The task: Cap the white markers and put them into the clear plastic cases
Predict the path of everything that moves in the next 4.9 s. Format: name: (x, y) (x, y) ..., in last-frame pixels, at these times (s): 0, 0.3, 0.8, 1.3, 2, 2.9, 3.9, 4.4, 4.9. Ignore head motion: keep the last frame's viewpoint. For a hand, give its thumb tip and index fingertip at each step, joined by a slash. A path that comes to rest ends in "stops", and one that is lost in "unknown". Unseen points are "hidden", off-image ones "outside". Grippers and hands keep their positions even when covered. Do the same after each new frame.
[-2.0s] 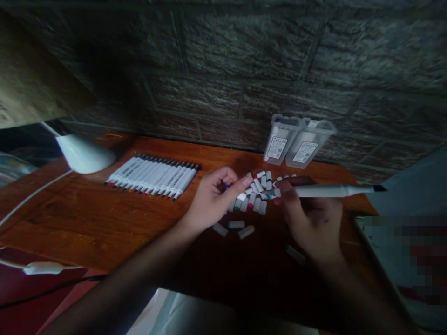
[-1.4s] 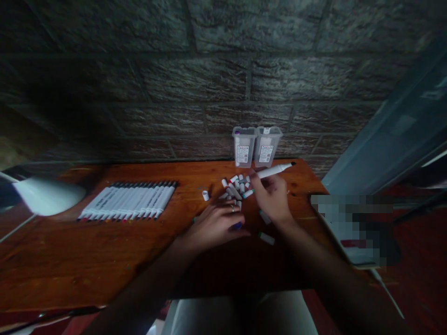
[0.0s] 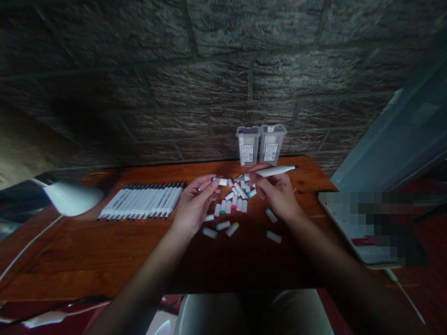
white dual-tip marker: (271, 172) (261, 176) (266, 185) (267, 196) (259, 177) (260, 181) (267, 174) (254, 192) (252, 193)
white marker cap with blue end: (221, 181) (226, 185) (237, 196) (234, 200) (240, 195) (252, 199) (243, 198) (248, 210) (259, 224)
left hand: (220, 184)/(215, 178) (229, 191)/(226, 182) (232, 205)/(236, 192) (227, 202)/(230, 193) (238, 203)/(237, 193) (241, 232)/(253, 228) (242, 205)/(240, 194) (248, 216)/(241, 210) (223, 195)/(217, 197)
right hand: (251, 175)/(249, 173) (242, 184)/(238, 178) (250, 179)/(258, 195) (249, 185)/(255, 202) (249, 173)/(249, 181) (246, 186)/(247, 194) (255, 172)/(258, 180) (241, 203)/(247, 205) (244, 197)/(252, 206)

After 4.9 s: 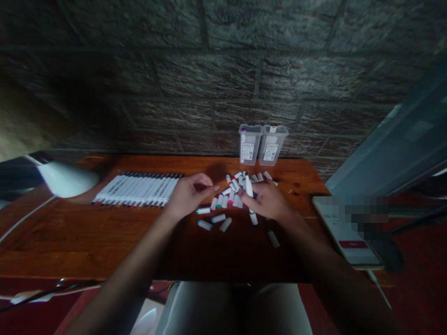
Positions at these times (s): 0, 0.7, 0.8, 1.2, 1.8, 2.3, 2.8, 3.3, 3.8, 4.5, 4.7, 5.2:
white dual-tip marker: (249, 189) (256, 188) (257, 187) (257, 185) (282, 232) (266, 193) (281, 191) (273, 156) (261, 152) (240, 176) (240, 179) (237, 178)
white marker cap with blue end: (254, 219) (249, 205) (250, 205) (249, 202) hidden hidden hidden hidden hidden hidden hidden hidden
white marker cap with dark blue end: (210, 188) (210, 188) (210, 188) (209, 186) (185, 202) (230, 207) (223, 212) (212, 143) (208, 173) (215, 173) (217, 177) (218, 173)
white marker cap with green end: (273, 239) (273, 239) (273, 239) (273, 239) (263, 212) hidden hidden hidden hidden hidden hidden hidden
left hand: (220, 188)/(214, 190) (209, 175)/(209, 180) (208, 174)/(208, 178) (217, 192)/(213, 188) (195, 198)/(197, 199) (234, 206)/(232, 196) (236, 224)/(233, 198) (217, 148)/(217, 154) (214, 171)/(211, 179) (219, 177)/(221, 176) (220, 179)/(224, 175) (220, 178)/(221, 157)
right hand: (241, 192)/(247, 201) (244, 189)/(250, 198) (245, 188)/(250, 198) (245, 188)/(253, 198) (276, 245)/(272, 227) (259, 204)/(257, 191) (271, 202)/(271, 197) (271, 160)/(265, 161) (265, 157)/(262, 163) (244, 179)/(241, 180) (243, 181)/(239, 181) (238, 182)/(235, 183)

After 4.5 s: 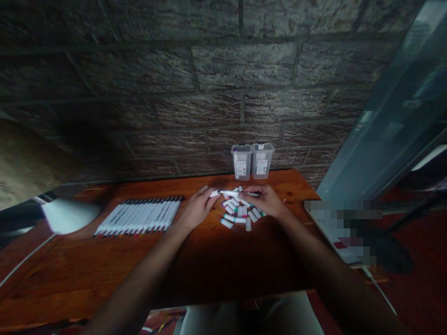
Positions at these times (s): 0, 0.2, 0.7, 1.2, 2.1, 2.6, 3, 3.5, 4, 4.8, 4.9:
white dual-tip marker: (237, 194) (237, 196) (235, 196) (223, 213) (232, 195) (233, 193) (228, 191) (229, 194) (229, 185) (240, 149) (237, 159)
white marker cap with dark blue end: (214, 194) (216, 196) (217, 193) (203, 214) (218, 190) (216, 189) (214, 189) (213, 188) (211, 186) hidden hidden
left hand: (218, 197)/(220, 195) (219, 198)/(223, 194) (219, 197)/(219, 178) (186, 175)/(210, 178) (196, 179)/(198, 195) (210, 184)/(216, 183) (211, 185)/(212, 191) (209, 185)/(214, 187) (209, 185)/(212, 186) (213, 190)/(217, 193) (212, 189)/(215, 192)
right hand: (241, 196)/(238, 197) (240, 198)/(237, 198) (236, 199)/(233, 201) (226, 215)/(227, 218) (235, 197)/(234, 201) (236, 197)/(234, 192) (240, 191)/(240, 187) (238, 194)/(236, 198) (249, 183)/(250, 179) (241, 138)/(242, 135) (238, 145)/(238, 144)

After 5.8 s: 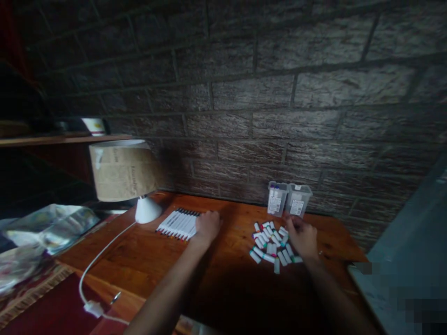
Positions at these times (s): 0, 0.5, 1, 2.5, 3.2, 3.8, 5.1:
white dual-tip marker: (222, 227) (237, 229) (252, 220) (261, 225) (267, 224) (261, 235) (282, 223)
left hand: (222, 218)/(219, 218) (239, 222)/(239, 220) (246, 212)/(247, 208) (262, 229)/(257, 224) (263, 235)/(263, 230) (258, 238)/(262, 230) (258, 260)/(266, 260)
right hand: (286, 213)/(285, 223) (286, 212)/(283, 224) (283, 213)/(281, 225) (264, 221)/(263, 218) (269, 220)/(268, 219) (270, 224)/(269, 220) (287, 207)/(283, 210)

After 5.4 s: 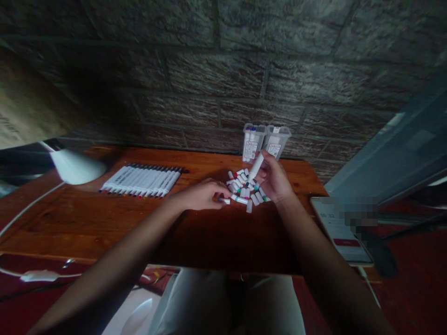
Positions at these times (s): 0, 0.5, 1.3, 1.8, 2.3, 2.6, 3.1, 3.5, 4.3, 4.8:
white dual-tip marker: (256, 167) (250, 166) (237, 158) (241, 157) (238, 160) (236, 160) (246, 166) (246, 170) (252, 168) (250, 169)
white marker cap with teal end: (226, 200) (225, 174) (222, 163) (219, 162) (221, 162) (220, 162) (218, 159) (213, 159) (216, 168) (220, 172)
left hand: (226, 207)/(234, 204) (228, 180)/(228, 170) (222, 172)/(219, 157) (220, 168)/(216, 157) (222, 169)/(216, 153) (221, 169)/(215, 152) (216, 161)/(215, 154) (210, 155)/(211, 158) (217, 160)/(218, 170) (220, 163)/(221, 172)
right hand: (262, 152)/(256, 157) (262, 153)/(257, 153) (252, 160)/(255, 157) (255, 159)/(256, 154) (245, 164)/(250, 157) (244, 164)/(248, 157) (256, 156)/(253, 153) (248, 161)/(250, 158) (235, 170)/(232, 164) (233, 174)/(231, 171)

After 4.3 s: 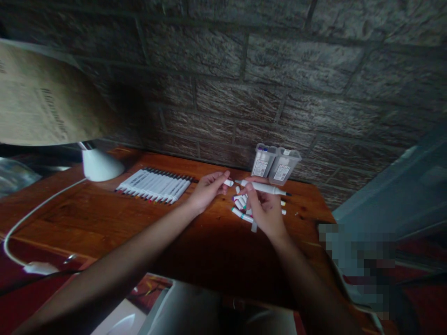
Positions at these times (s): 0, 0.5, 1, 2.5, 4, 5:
white marker cap with teal end: (228, 182) (232, 187) (229, 183) (230, 183) (236, 188) (239, 185)
left hand: (231, 175)/(230, 185) (233, 178)/(233, 187) (228, 173)/(231, 181) (231, 176)/(231, 179) (240, 194)/(238, 186) (233, 187)/(231, 183)
right hand: (248, 188)/(245, 182) (245, 191)/(243, 187) (252, 187)/(249, 187) (252, 185)/(252, 196) (252, 183)/(250, 182) (258, 178)/(251, 188)

